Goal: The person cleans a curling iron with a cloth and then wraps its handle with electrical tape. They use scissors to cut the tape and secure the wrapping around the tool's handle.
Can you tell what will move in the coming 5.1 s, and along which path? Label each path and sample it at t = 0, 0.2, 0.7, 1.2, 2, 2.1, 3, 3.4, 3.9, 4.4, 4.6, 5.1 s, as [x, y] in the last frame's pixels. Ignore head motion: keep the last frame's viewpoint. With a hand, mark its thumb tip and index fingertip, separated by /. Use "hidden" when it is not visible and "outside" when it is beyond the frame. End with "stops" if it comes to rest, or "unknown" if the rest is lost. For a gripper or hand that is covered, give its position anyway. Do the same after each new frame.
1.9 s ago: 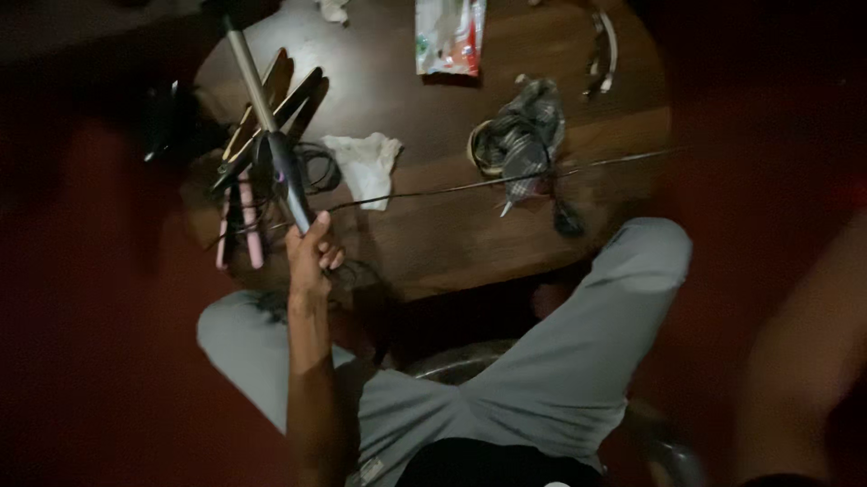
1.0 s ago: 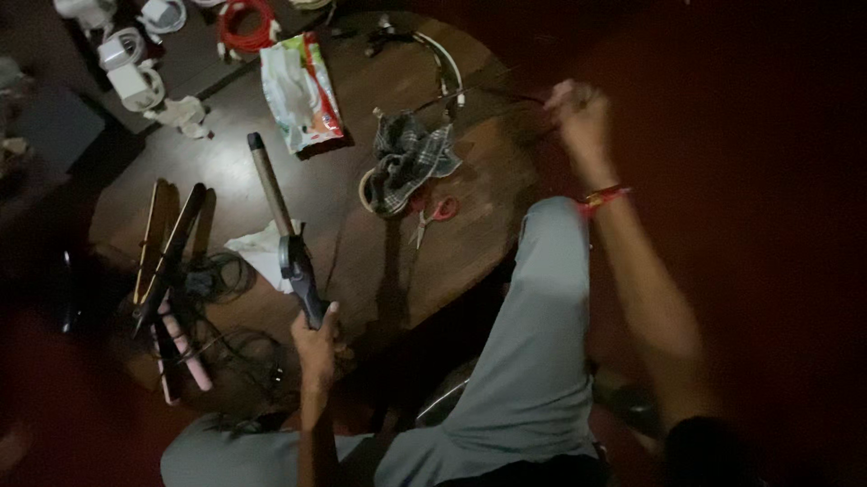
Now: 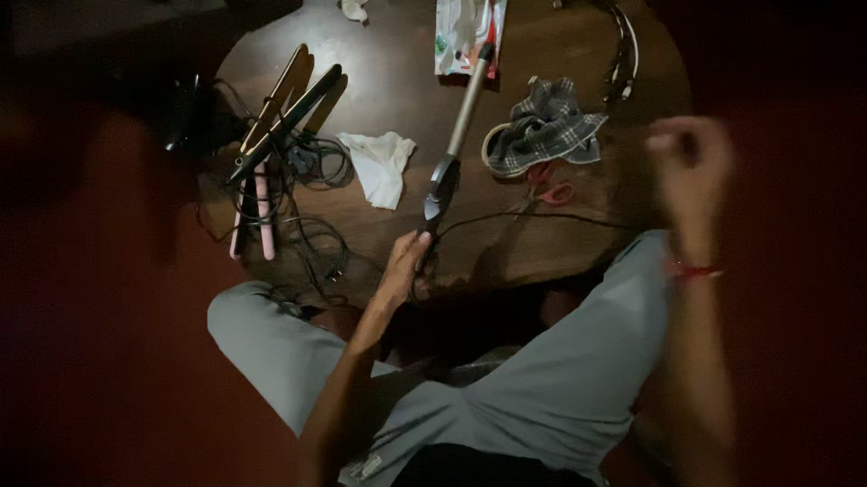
curling iron with black cord: [446, 176] [455, 176] [466, 170] [493, 206] [528, 244] [535, 255] [499, 183] [517, 173] [501, 178] [492, 173] [498, 185] [492, 228]
left hand: [428, 232]/[429, 248] [429, 235]/[436, 250] [436, 228]/[434, 219] [442, 251]/[444, 235] [462, 278]/[459, 261] [461, 287]/[456, 269] [435, 229]/[446, 237] [422, 226]/[442, 230] [432, 236]/[445, 240] [433, 230]/[455, 243] [440, 242]/[448, 251] [431, 274]/[445, 262]
right hand: [656, 162]/[673, 140] [464, 239]/[468, 210] [548, 187]/[550, 176] [556, 150]/[562, 140] [536, 115]/[533, 101] [538, 121]/[537, 112] [460, 222]/[451, 205] [478, 210]/[467, 196] [468, 221]/[461, 207] [465, 229]/[459, 210] [497, 202]/[491, 185] [535, 187]/[532, 170]

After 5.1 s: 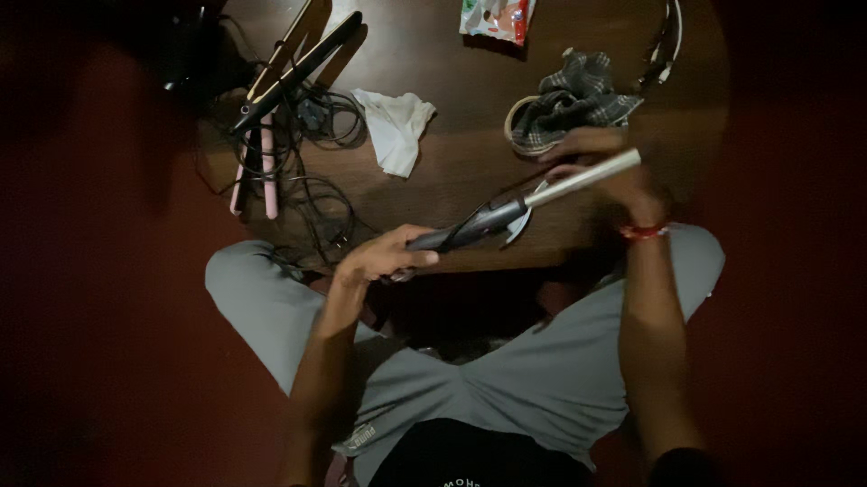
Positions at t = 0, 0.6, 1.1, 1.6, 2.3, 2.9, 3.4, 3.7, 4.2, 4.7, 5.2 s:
curling iron with black cord: [503, 214] [455, 159] [455, 152] [467, 176] [469, 174] [456, 187] [449, 176] [464, 200] [473, 242] [454, 182] [433, 160]
left hand: [437, 258]/[451, 246] [425, 236]/[412, 234] [390, 205]/[415, 236] [450, 241]/[463, 216] [458, 234]/[444, 220] [453, 226]/[439, 206] [454, 225]/[451, 203] [455, 235]/[448, 213] [453, 267]/[446, 252] [452, 226]/[450, 203] [434, 195]/[411, 189]
right hand: [552, 173]/[551, 155] [601, 166]/[611, 156] [471, 246]/[473, 232] [489, 200]/[498, 183] [487, 199]/[498, 172] [471, 211]/[481, 191] [491, 204]/[501, 192] [495, 200]/[504, 180] [562, 173]/[572, 156] [474, 206]/[476, 196] [486, 204]/[468, 192]

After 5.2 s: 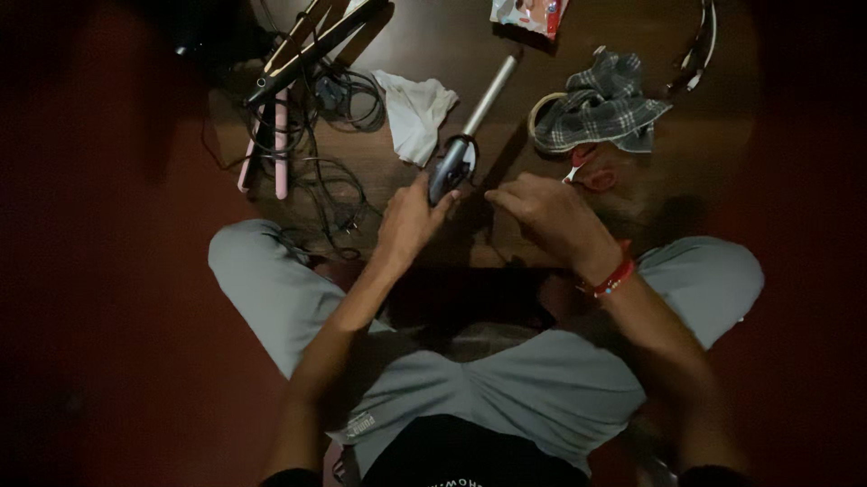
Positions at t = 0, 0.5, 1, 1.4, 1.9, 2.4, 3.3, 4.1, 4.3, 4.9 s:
curling iron with black cord: [457, 156] [470, 184] [472, 198] [498, 298] [441, 132] [449, 151] [481, 294] [457, 293] [481, 269] [427, 133]
left hand: [455, 192]/[431, 184] [459, 218]/[436, 208] [449, 230]/[434, 212] [453, 315]/[455, 289] [441, 181]/[435, 179] [439, 189]/[419, 173] [427, 308]/[416, 280] [409, 297]/[407, 270] [434, 289]/[437, 251] [417, 189]/[407, 149]
right hand: [512, 207]/[494, 193] [500, 177]/[484, 173] [491, 177]/[485, 170] [508, 249]/[515, 231] [475, 188]/[479, 175] [483, 209]/[489, 199] [486, 250]/[484, 245] [509, 206]/[496, 201] [473, 199]/[468, 196] [505, 146]/[500, 157]

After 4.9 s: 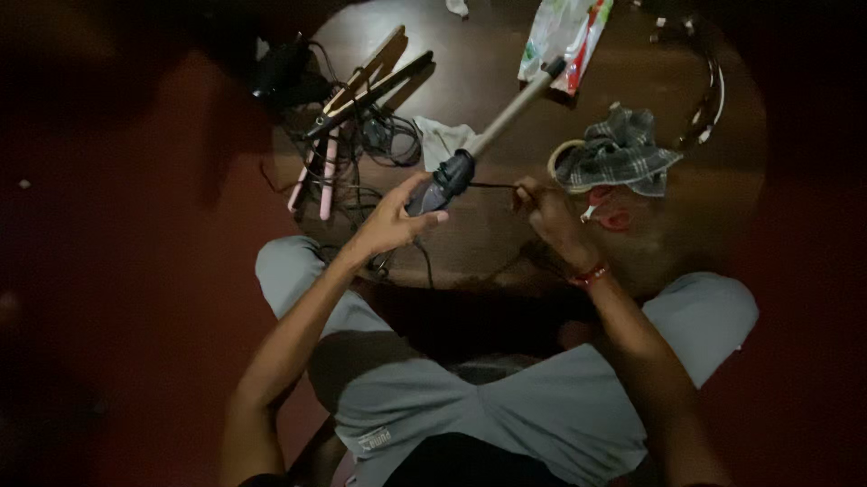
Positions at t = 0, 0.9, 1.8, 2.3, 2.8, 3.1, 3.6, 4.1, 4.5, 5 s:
curling iron with black cord: [455, 170] [473, 215] [463, 203] [459, 190] [464, 199] [468, 201] [473, 201] [466, 200] [464, 202] [457, 210]
left hand: [443, 217]/[436, 184] [462, 256]/[453, 218] [462, 239]/[447, 212] [453, 226]/[433, 190] [460, 234]/[449, 191] [465, 238]/[441, 198] [470, 241]/[454, 197] [462, 240]/[442, 204] [464, 242]/[449, 209] [472, 246]/[446, 209]
right hand: [522, 188]/[517, 198] [470, 249]/[476, 218] [489, 218]/[493, 216] [516, 245]/[505, 248] [467, 239]/[487, 209] [477, 217]/[476, 217] [484, 219]/[485, 233] [473, 212]/[477, 225] [475, 219]/[479, 230] [460, 220]/[471, 211]

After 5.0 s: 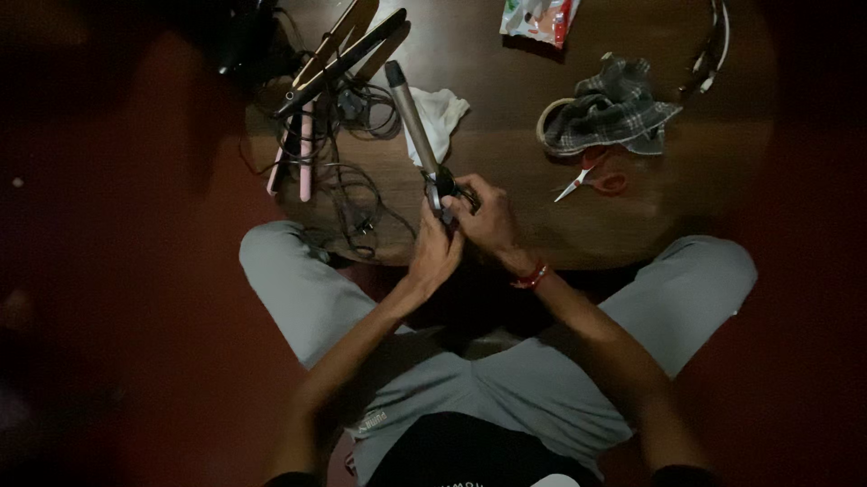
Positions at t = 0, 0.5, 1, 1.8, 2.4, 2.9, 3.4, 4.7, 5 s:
curling iron with black cord: [440, 187] [450, 193] [457, 183] [450, 197] [445, 209] [460, 251] [456, 232] [446, 215] [435, 254]
left hand: [459, 224]/[428, 187] [448, 217]/[456, 181] [455, 185]/[454, 180] [447, 177]/[454, 185] [445, 186]/[460, 213] [476, 259]/[478, 225] [472, 240]/[467, 207] [458, 201]/[461, 200] [455, 240]/[464, 241]
right hand: [444, 198]/[455, 187] [455, 204]/[461, 187] [472, 193]/[466, 189] [478, 201]/[475, 196] [473, 216]/[469, 232] [479, 222]/[497, 218] [521, 218]/[532, 227] [469, 224]/[472, 232] [487, 251]/[478, 252]

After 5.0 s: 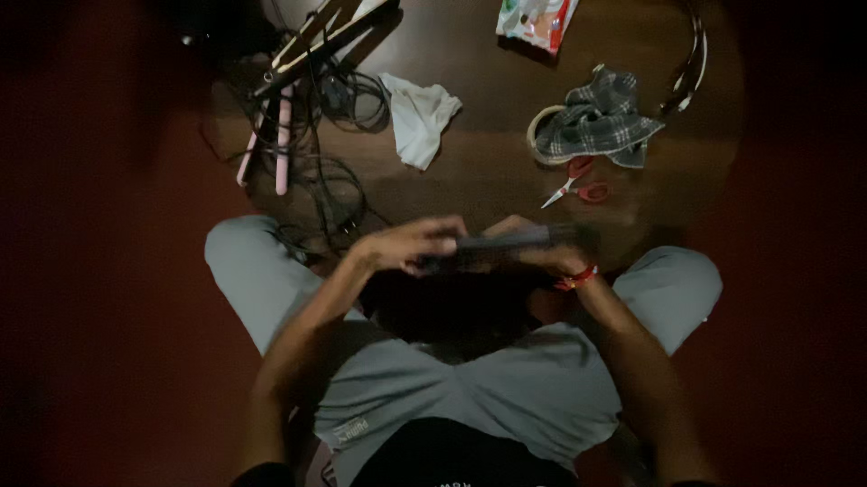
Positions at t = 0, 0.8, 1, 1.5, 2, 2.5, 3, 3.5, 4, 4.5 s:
curling iron with black cord: [433, 254] [432, 251] [442, 218] [435, 156] [423, 141] [428, 154] [434, 171] [439, 171] [427, 198] [453, 212]
left hand: [457, 241]/[463, 241] [455, 262]/[462, 235] [464, 234]/[451, 184] [458, 176]/[439, 132] [433, 158]/[422, 120] [446, 172]/[429, 135] [455, 190]/[442, 147] [440, 150]/[446, 151] [435, 173]/[461, 185] [470, 226]/[464, 187]
right hand: [490, 254]/[479, 255] [505, 203]/[508, 209] [479, 162]/[508, 192] [536, 150]/[533, 136] [483, 181]/[487, 201] [478, 185]/[472, 180] [471, 193]/[481, 204] [470, 184]/[468, 183] [496, 205]/[496, 212] [478, 207]/[479, 197]

